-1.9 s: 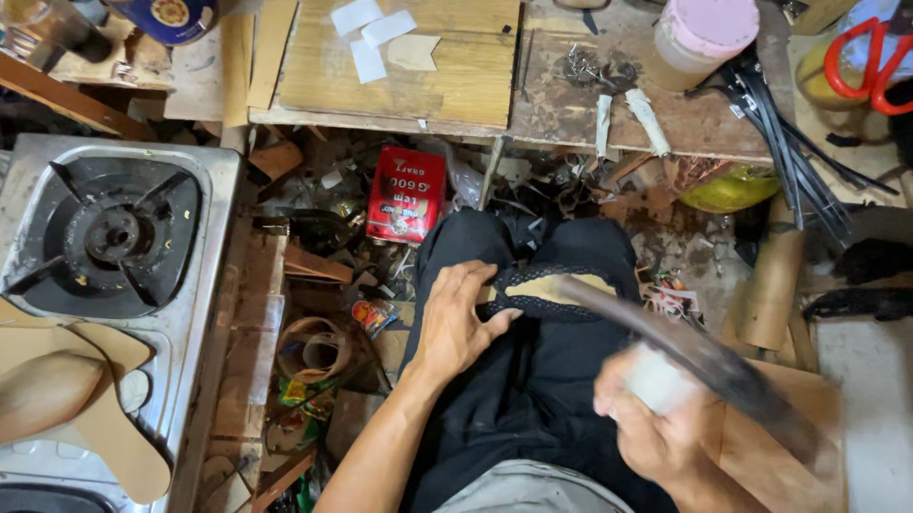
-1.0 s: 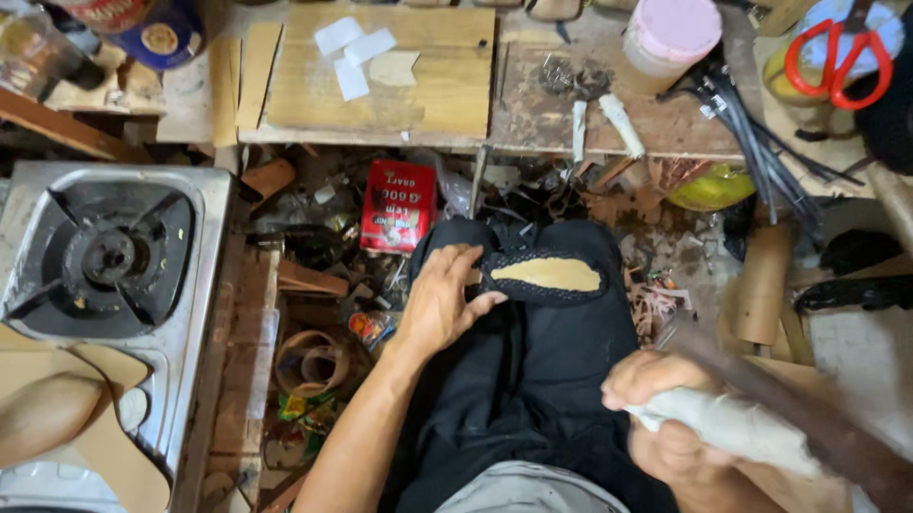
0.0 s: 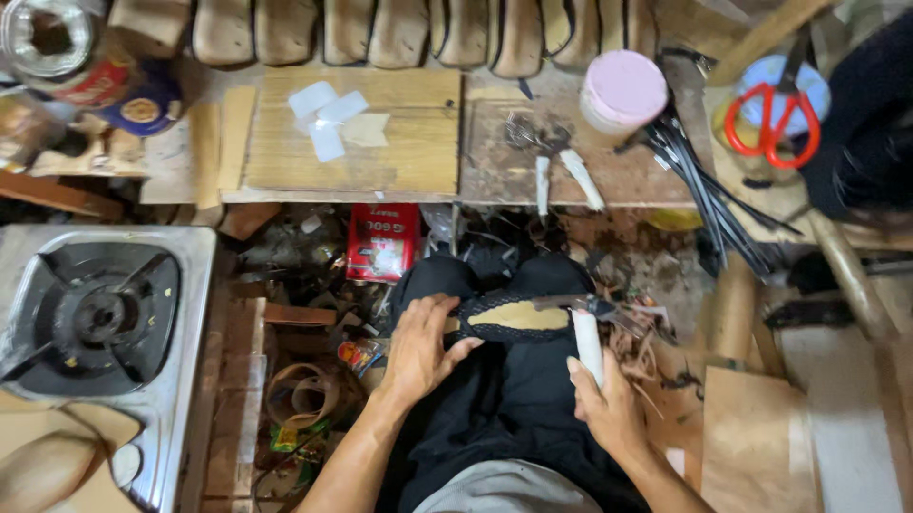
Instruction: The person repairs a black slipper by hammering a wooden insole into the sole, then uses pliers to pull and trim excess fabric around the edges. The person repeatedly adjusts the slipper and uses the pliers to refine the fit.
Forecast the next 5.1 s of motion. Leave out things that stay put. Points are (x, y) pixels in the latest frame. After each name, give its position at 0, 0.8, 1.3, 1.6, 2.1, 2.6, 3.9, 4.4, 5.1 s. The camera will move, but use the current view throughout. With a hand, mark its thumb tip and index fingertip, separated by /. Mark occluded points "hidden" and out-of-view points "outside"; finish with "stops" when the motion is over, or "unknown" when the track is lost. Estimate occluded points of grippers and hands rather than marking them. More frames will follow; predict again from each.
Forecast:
hammer with white-wrapped handle: (586, 333) (580, 336) (581, 345) (585, 348) (586, 362) (591, 314) (571, 290) (599, 308) (592, 371)
black woven slipper with strap on a last: (514, 316) (507, 316) (507, 316) (507, 316) (507, 316) (518, 336) (496, 327) stops
tan insole strip: (205, 151) (206, 117) (231, 117) (186, 82) (487, 293) (513, 351) (505, 326) stops
left hand: (477, 346)/(456, 301) (243, 141)/(231, 142) (219, 129)/(213, 133) (192, 121)/(192, 132) (445, 327)/(446, 326) (461, 369)/(468, 353) (454, 328)/(445, 309) stops
right hand: (571, 368)/(579, 366) (562, 362)/(580, 338) (566, 370)/(583, 348) (566, 371)/(583, 348) (568, 385)/(584, 373) (563, 340)/(573, 321) (552, 319)/(560, 294) (582, 336)/(596, 313) (570, 378)/(592, 368)

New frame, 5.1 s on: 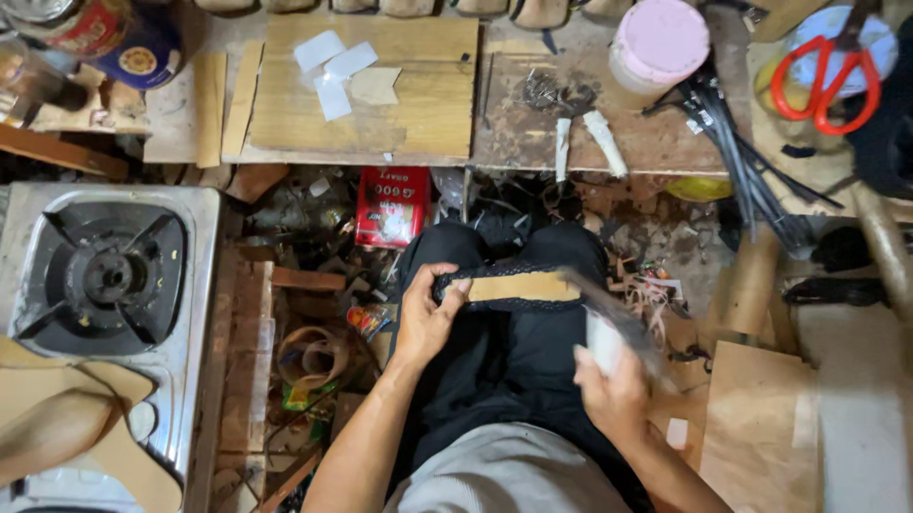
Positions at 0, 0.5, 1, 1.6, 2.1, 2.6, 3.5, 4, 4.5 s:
hammer with white-wrapped handle: (605, 338) (600, 318) (544, 329) (592, 374) (632, 380) (615, 314) (567, 240) (540, 132) (572, 120)
black woven slipper with strap on a last: (514, 286) (515, 285) (516, 278) (515, 282) (517, 282) (526, 280) (516, 283) (495, 260) (582, 235)
tan insole strip: (519, 288) (515, 285) (516, 278) (514, 280) (518, 281) (523, 279) (514, 281) (494, 251) hidden
left hand: (465, 285)/(455, 270) (457, 281)/(453, 268) (455, 272)/(454, 261) (434, 266)/(454, 255) (466, 280)/(459, 258) (463, 273)/(460, 258) (466, 276)/(463, 258) (426, 271)/(432, 263) (532, 280)/(560, 285)
right hand: (582, 345)/(606, 335) (583, 339)/(595, 332) (537, 349)/(545, 323) (552, 367)/(550, 368) (590, 362)/(586, 363) (592, 337)/(599, 339) (553, 256)/(572, 229) (553, 167)/(557, 124) (562, 307)/(601, 244)

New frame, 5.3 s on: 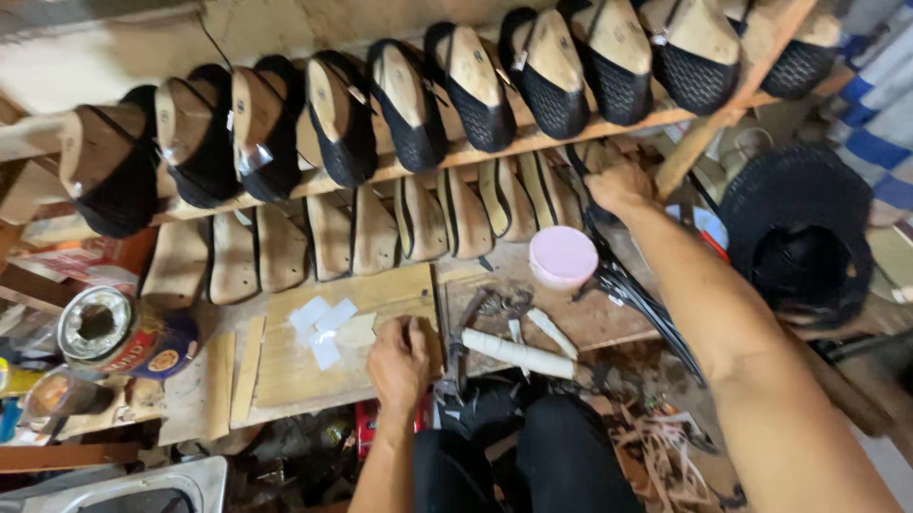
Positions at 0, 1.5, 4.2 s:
black woven slipper with strap on a last: (591, 182) (602, 208) (602, 208)
wooden shoe last: (551, 191) (537, 319) (482, 502)
left hand: (415, 322)/(411, 322) (425, 328)/(422, 328) (674, 462)/(670, 405)
right hand: (575, 172)/(603, 144) (561, 355)/(538, 285) outside

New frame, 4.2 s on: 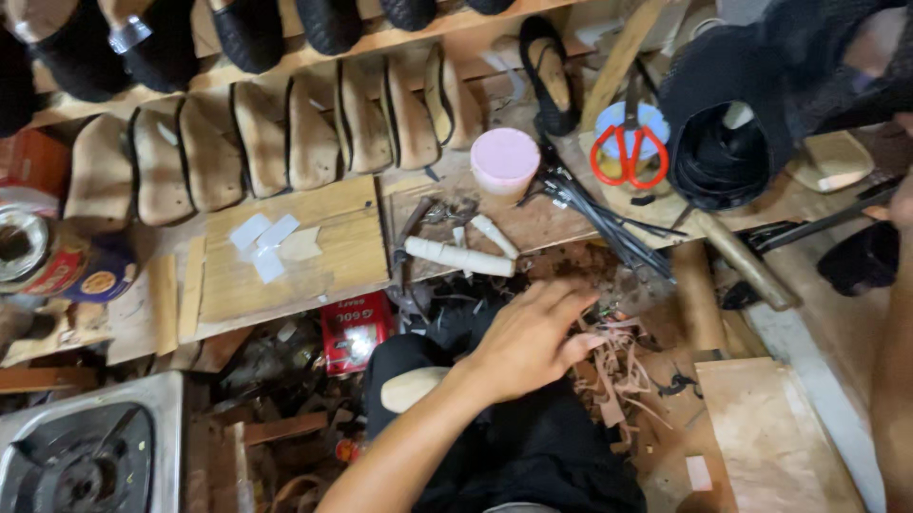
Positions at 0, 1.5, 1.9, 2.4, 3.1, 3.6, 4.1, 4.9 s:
wooden shoe last: (417, 388) (417, 388) (462, 391) (455, 389) (422, 400) stops
black mesh shoe upper: (842, 71) (416, 379) (406, 404) (399, 401) (357, 406) stops
small clear plastic piece: hidden hidden hidden hidden (231, 263) (239, 264) (224, 263) (469, 387)
left hand: (593, 342)/(594, 292) (399, 377)/(406, 362) (386, 381)/(386, 394) (384, 383)/(385, 394) (288, 306)/(282, 306) (251, 252)/(236, 259) (223, 240)/(201, 228) (448, 384)/(443, 381)
right hand: (850, 129)/(880, 103) (551, 385)/(549, 365) (522, 395)/(525, 360) (520, 396)/(524, 365) (539, 385)/(542, 349) (555, 387)/(557, 359) (552, 378)/(553, 351) (492, 377)/(488, 365)

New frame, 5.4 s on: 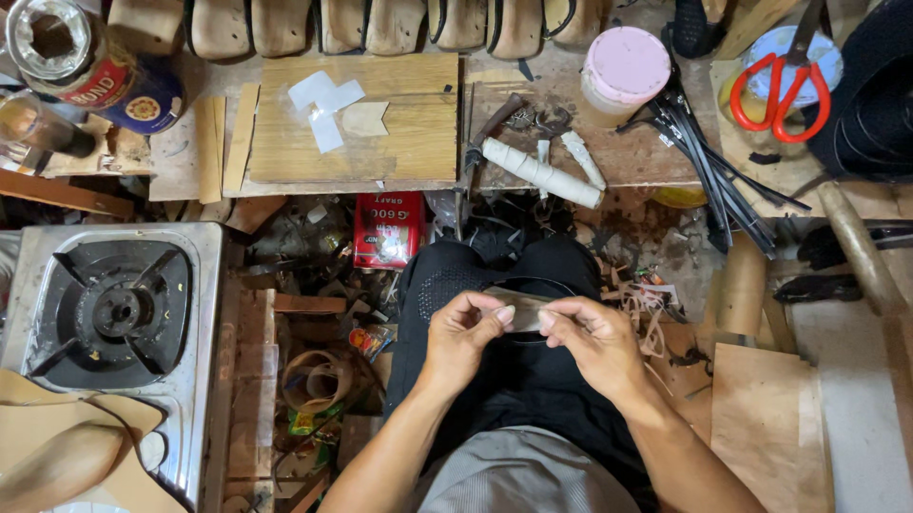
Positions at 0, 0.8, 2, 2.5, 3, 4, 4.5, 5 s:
wooden shoe last: (519, 313) (519, 313) (519, 313) (519, 313) (511, 310) (509, 312) (523, 324) (533, 332)
black mesh shoe upper: (442, 291) (514, 315) (544, 326) (476, 315) (454, 309) (456, 311) (456, 319) (459, 327)
small clear plastic piece: (522, 311) (610, 315) (605, 326) hidden hidden hidden hidden hidden
left hand: (505, 311)/(501, 310) (469, 310)/(460, 314) (500, 334)/(491, 337) (433, 318)/(428, 322) (417, 300)/(411, 304) (426, 304)/(416, 310) (406, 325)/(396, 330) (402, 337)/(394, 342)
right hand: (549, 318)/(544, 312) (640, 328)/(641, 322) (619, 326)/(629, 321) (590, 315)/(602, 303) (579, 337)/(581, 307) (581, 332)/(583, 307) (582, 348)/(581, 316) (593, 344)/(592, 317)

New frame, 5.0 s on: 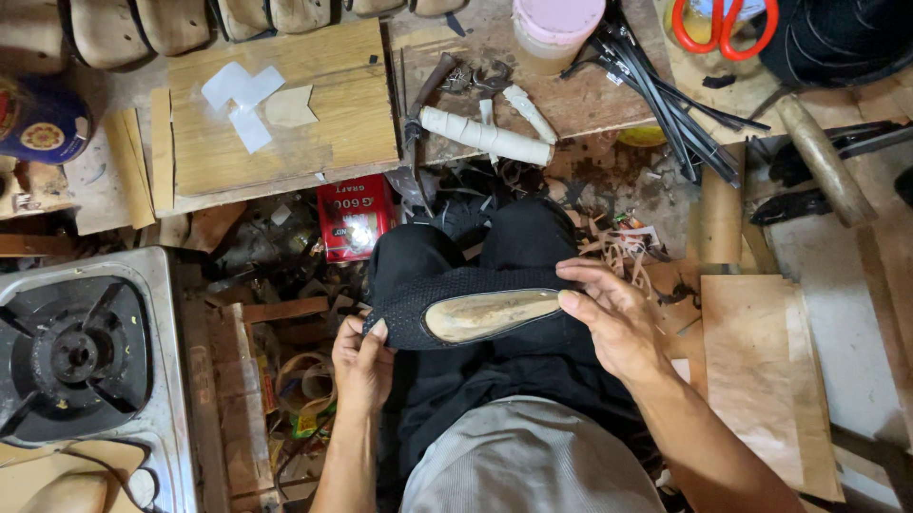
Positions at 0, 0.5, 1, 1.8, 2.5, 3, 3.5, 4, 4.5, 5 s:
wooden shoe last: (478, 312) (483, 320) (485, 312) (497, 326) (444, 322) (503, 280) (497, 267) (474, 373) (409, 295) (407, 313)
black mesh shoe upper: (409, 316) (405, 320) (406, 314) (411, 317) (431, 296) (448, 288) (473, 283) (496, 247) (404, 295) (410, 312)
left hand: (378, 327)/(371, 334) (385, 326)/(380, 330) (386, 322)/(380, 328) (380, 314)/(378, 318) (397, 300)/(386, 310) (426, 289)/(417, 304) (452, 299)/(431, 289) (490, 280)/(496, 243) (367, 245)/(368, 234) (369, 260)/(366, 246)
right hand: (569, 302)/(565, 275) (590, 290)/(573, 269) (595, 295)/(581, 263) (591, 337)/(591, 294) (597, 280)/(614, 241) (465, 316)/(464, 290) (497, 290)/(492, 267) (515, 291)/(514, 242) (505, 323)/(496, 298) (507, 323)/(497, 312)

